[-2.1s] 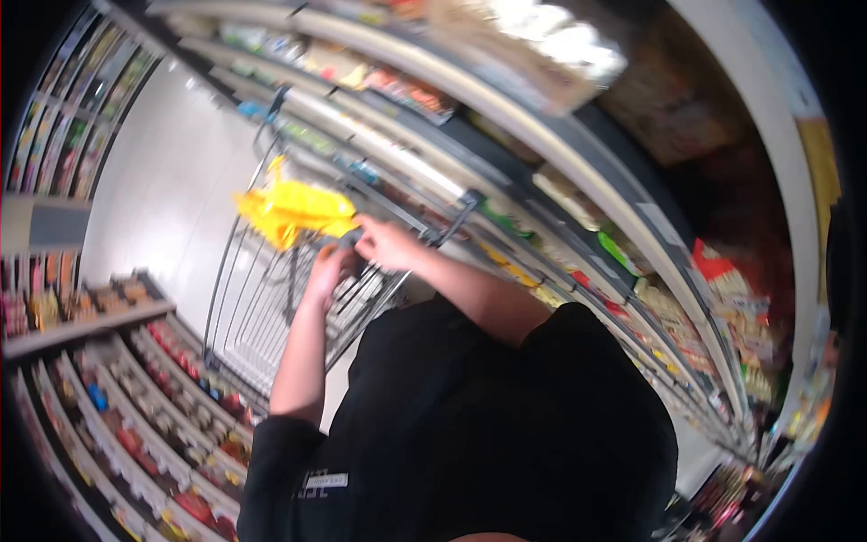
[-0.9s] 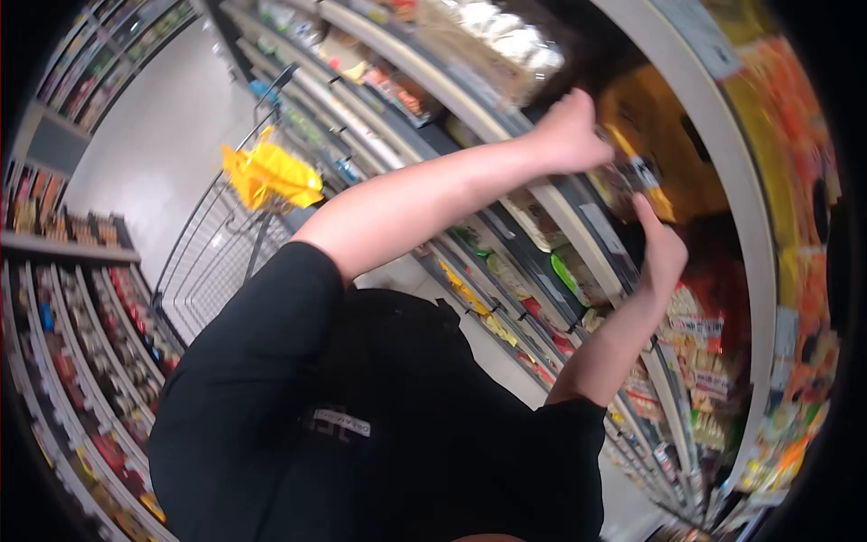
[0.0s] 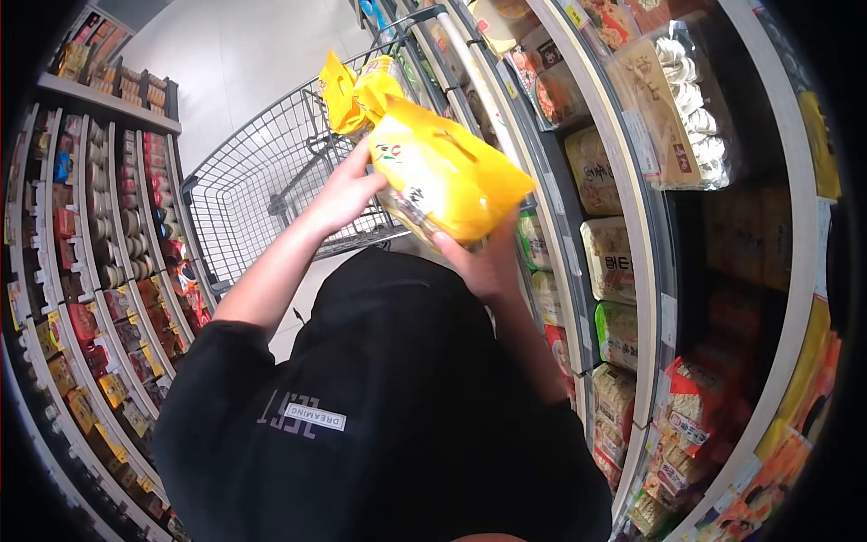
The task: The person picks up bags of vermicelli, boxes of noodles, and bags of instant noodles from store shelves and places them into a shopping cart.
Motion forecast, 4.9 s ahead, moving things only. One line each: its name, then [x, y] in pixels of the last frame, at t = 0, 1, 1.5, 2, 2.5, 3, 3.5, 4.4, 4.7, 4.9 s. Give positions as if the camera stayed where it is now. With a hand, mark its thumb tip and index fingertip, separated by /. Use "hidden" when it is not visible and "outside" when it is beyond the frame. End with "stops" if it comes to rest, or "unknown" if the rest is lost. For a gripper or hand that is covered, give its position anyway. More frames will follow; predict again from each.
yellow noodle bag: [444, 176] [393, 181] [390, 184] [390, 190] [388, 198] [391, 220] [409, 280] stops
red noodle bag: [698, 413] [698, 413] [698, 413] [698, 413] [698, 413] [698, 413] [698, 413] [698, 431] [675, 448] [670, 406]
left hand: [390, 174]/[392, 129] [370, 154]/[376, 141] [372, 156]/[385, 140] [366, 163]/[380, 145] [360, 170]/[378, 146] [367, 195]/[384, 170] [553, 343]/[575, 339] [672, 433]/[714, 403] [655, 447]/[708, 432] [625, 425]/[687, 399]
right hand: [438, 236]/[488, 185] [387, 220]/[414, 184] [383, 225]/[412, 188] [382, 225]/[406, 194] [403, 249]/[417, 204] [417, 281]/[427, 237] [558, 374]/[566, 368] [668, 446]/[688, 463] [651, 452]/[672, 488] [623, 434]/[668, 451]

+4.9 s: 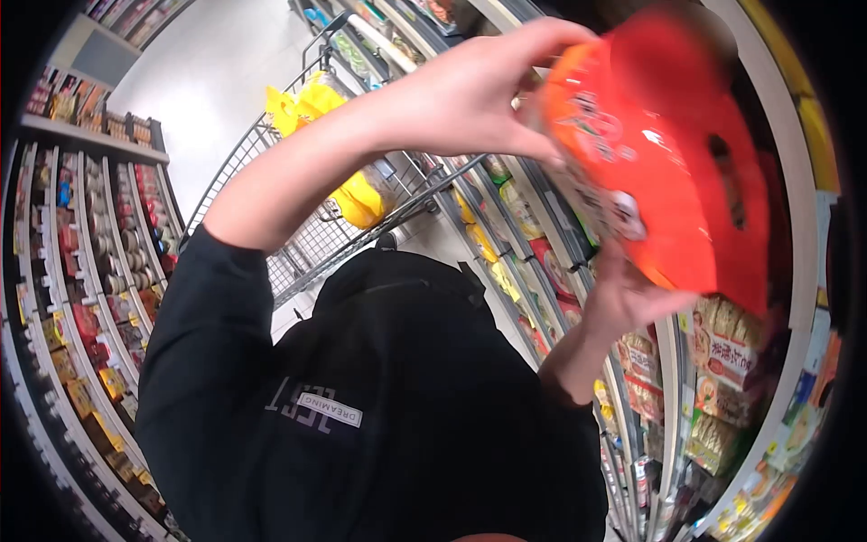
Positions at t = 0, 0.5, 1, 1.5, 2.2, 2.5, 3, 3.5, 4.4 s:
red noodle bag: [650, 169] [410, 132] [389, 145] [389, 156] [394, 157] [398, 160] [400, 168] stops
left hand: [555, 153]/[593, 48] [362, 144]/[366, 90] [356, 147]/[358, 97] [361, 153]/[372, 107] [369, 153]/[372, 107] [359, 152]/[359, 111] [291, 167]/[272, 154] [301, 178]/[286, 162] [641, 320]/[664, 313]
right hand: [602, 232]/[692, 247] [404, 172]/[449, 140] [388, 185]/[428, 147] [393, 195]/[417, 159] [400, 192]/[434, 157] [400, 193]/[439, 159] [456, 201]/[458, 166] [477, 232]/[482, 198] [695, 412]/[707, 412]

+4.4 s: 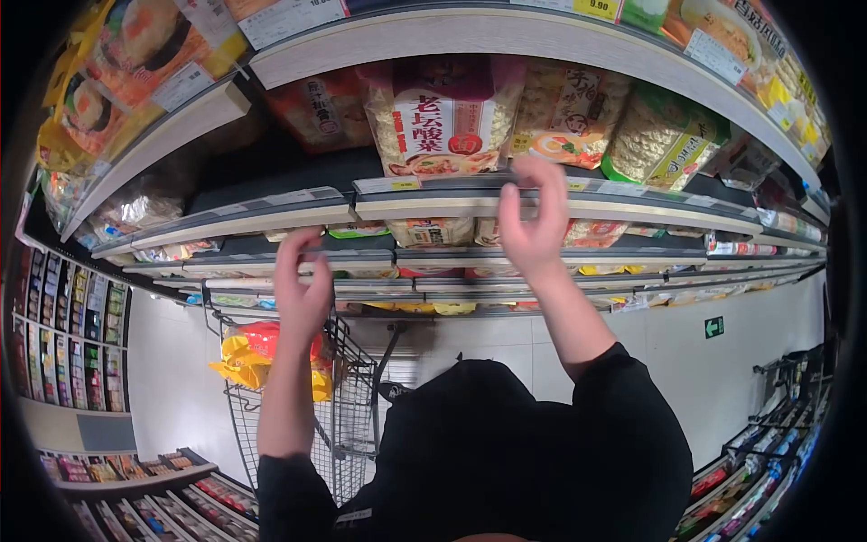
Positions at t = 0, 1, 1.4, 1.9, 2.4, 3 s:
pink instant noodle bag: [442, 119] [473, 175] [379, 310] [262, 473] [263, 460] [284, 391]
left hand: [320, 258]/[317, 233] [422, 232]/[367, 142] [341, 388]/[300, 323] [249, 501]/[251, 489] [264, 476]/[262, 469] [275, 401]/[279, 399]
right hand: [508, 189]/[517, 166] [502, 195]/[557, 119] [425, 345]/[408, 259] [297, 468]/[250, 433] [290, 456]/[285, 445] [286, 436]/[288, 424]

